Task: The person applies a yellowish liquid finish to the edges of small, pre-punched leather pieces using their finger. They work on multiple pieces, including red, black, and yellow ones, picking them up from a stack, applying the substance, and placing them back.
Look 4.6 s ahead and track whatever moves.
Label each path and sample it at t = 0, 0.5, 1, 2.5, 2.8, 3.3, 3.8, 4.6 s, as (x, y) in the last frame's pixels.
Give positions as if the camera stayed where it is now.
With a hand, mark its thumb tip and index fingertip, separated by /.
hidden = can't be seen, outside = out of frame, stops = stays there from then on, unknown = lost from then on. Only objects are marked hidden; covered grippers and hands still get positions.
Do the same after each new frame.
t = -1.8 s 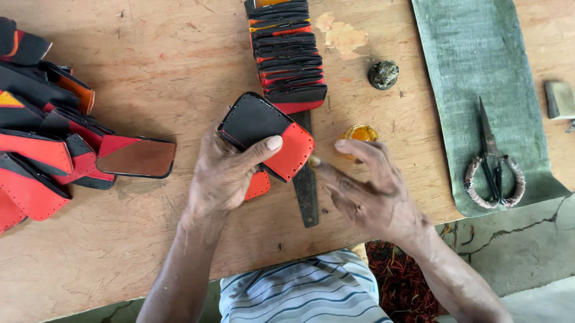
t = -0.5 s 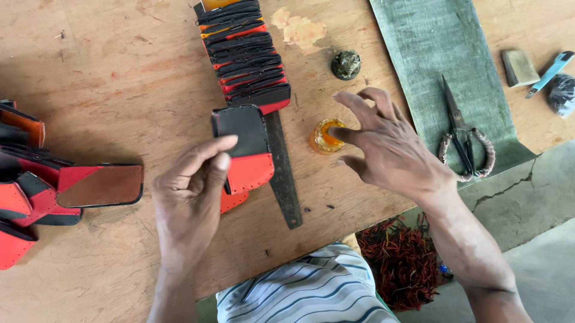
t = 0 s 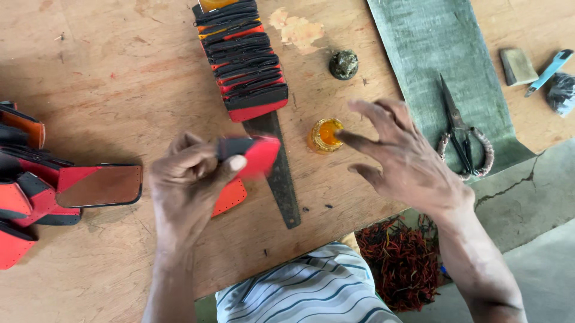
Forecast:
red and black leather pouch: (249, 156) (258, 195) (255, 206) (246, 186) (247, 184) (251, 184) (241, 175) (227, 154)
left hand: (243, 161)/(225, 164) (263, 192)/(269, 163) (263, 206)/(275, 178) (246, 185)/(244, 157) (244, 179)/(236, 156) (250, 181)/(242, 155) (239, 171)/(225, 148) (221, 149)/(219, 131)
right hand: (353, 177)/(340, 142) (336, 204)/(323, 151) (320, 224)/(290, 167) (313, 214)/(291, 163) (312, 234)/(289, 185) (297, 208)/(275, 147) (296, 214)/(272, 172) (303, 197)/(274, 169)

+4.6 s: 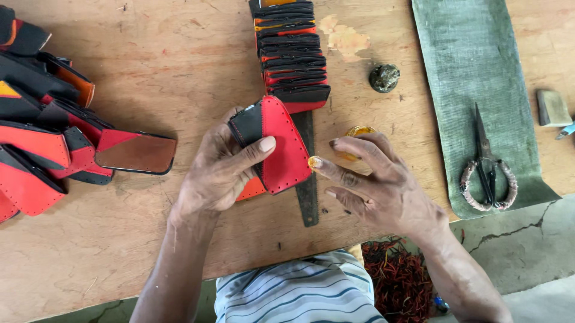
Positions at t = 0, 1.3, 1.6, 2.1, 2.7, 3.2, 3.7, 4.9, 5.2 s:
red and black leather pouch: (271, 144) (269, 124) (266, 123) (264, 120) (264, 114) (312, 119) (318, 102) (313, 105) (310, 106)
orange-red and black leather pouch: (248, 186) (248, 186) (248, 186) (248, 186) (248, 186) (248, 186) (248, 186) (248, 186) (266, 173)
left hand: (268, 138)/(267, 121) (267, 129)/(258, 107) (267, 125)/(256, 110) (263, 122)/(258, 108) (263, 117)/(262, 104) (305, 123)/(308, 112) (314, 105)/(317, 96) (277, 107)/(283, 96) (251, 173)/(246, 141)
right hand: (331, 199)/(314, 166) (331, 173)/(309, 148) (328, 182)/(304, 160) (324, 187)/(295, 164) (317, 198)/(293, 180) (387, 155)/(390, 137) (394, 147)/(401, 125) (382, 159)/(387, 136) (376, 170)/(379, 142)

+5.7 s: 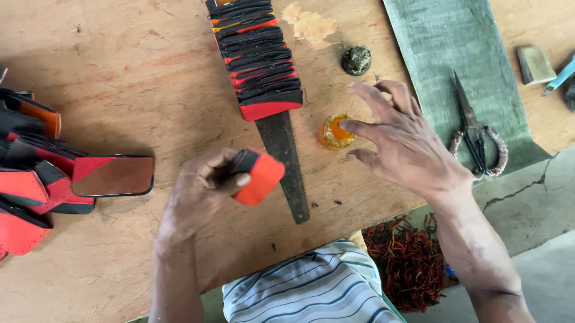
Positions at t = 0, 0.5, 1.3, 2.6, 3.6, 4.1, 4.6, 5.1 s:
orange-red and black leather pouch: (255, 176) (271, 179) (268, 208) (260, 195) (262, 192) (268, 188) (266, 178) (298, 178)
left hand: (251, 177)/(254, 162) (275, 177)/(275, 164) (273, 217)/(289, 188) (260, 192)/(269, 177) (262, 173)/(273, 166) (264, 164)/(277, 159) (262, 158)/(273, 143) (289, 176)/(292, 160)
right hand: (356, 163)/(347, 130) (358, 168)/(346, 138) (313, 257)/(283, 173) (304, 204)/(286, 209) (307, 195)/(276, 188) (303, 185)/(287, 183) (342, 187)/(324, 175) (354, 164)/(343, 134)

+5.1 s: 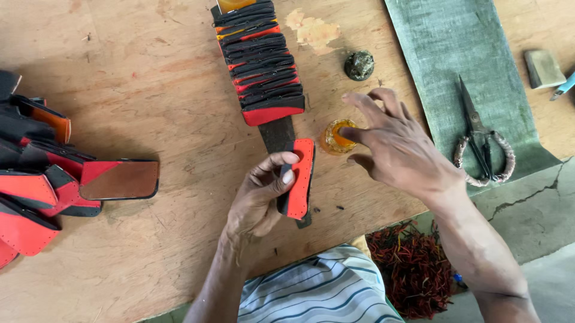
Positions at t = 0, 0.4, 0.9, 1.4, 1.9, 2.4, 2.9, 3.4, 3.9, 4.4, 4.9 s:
orange-red and black leather pouch: (297, 179) (296, 177) (292, 179) (286, 176) (275, 164) (274, 162) (276, 168) (278, 171) (273, 145) (291, 160) (284, 169)
left hand: (289, 177)/(292, 161) (289, 176)/(293, 155) (287, 180)/(287, 156) (281, 177)/(282, 151) (276, 175)/(272, 139) (275, 176)/(269, 138) (276, 180)/(272, 144) (276, 182)/(273, 148) (270, 171)/(258, 122) (295, 180)/(295, 162) (295, 178)/(293, 158)
right hand: (355, 166)/(343, 135) (364, 169)/(353, 140) (340, 221)/(340, 139) (315, 225)/(300, 140) (307, 227)/(286, 200) (308, 190)/(291, 171) (319, 187)/(280, 186) (309, 183)/(289, 147) (334, 198)/(322, 179) (351, 167)/(341, 137) (368, 174)/(360, 148)

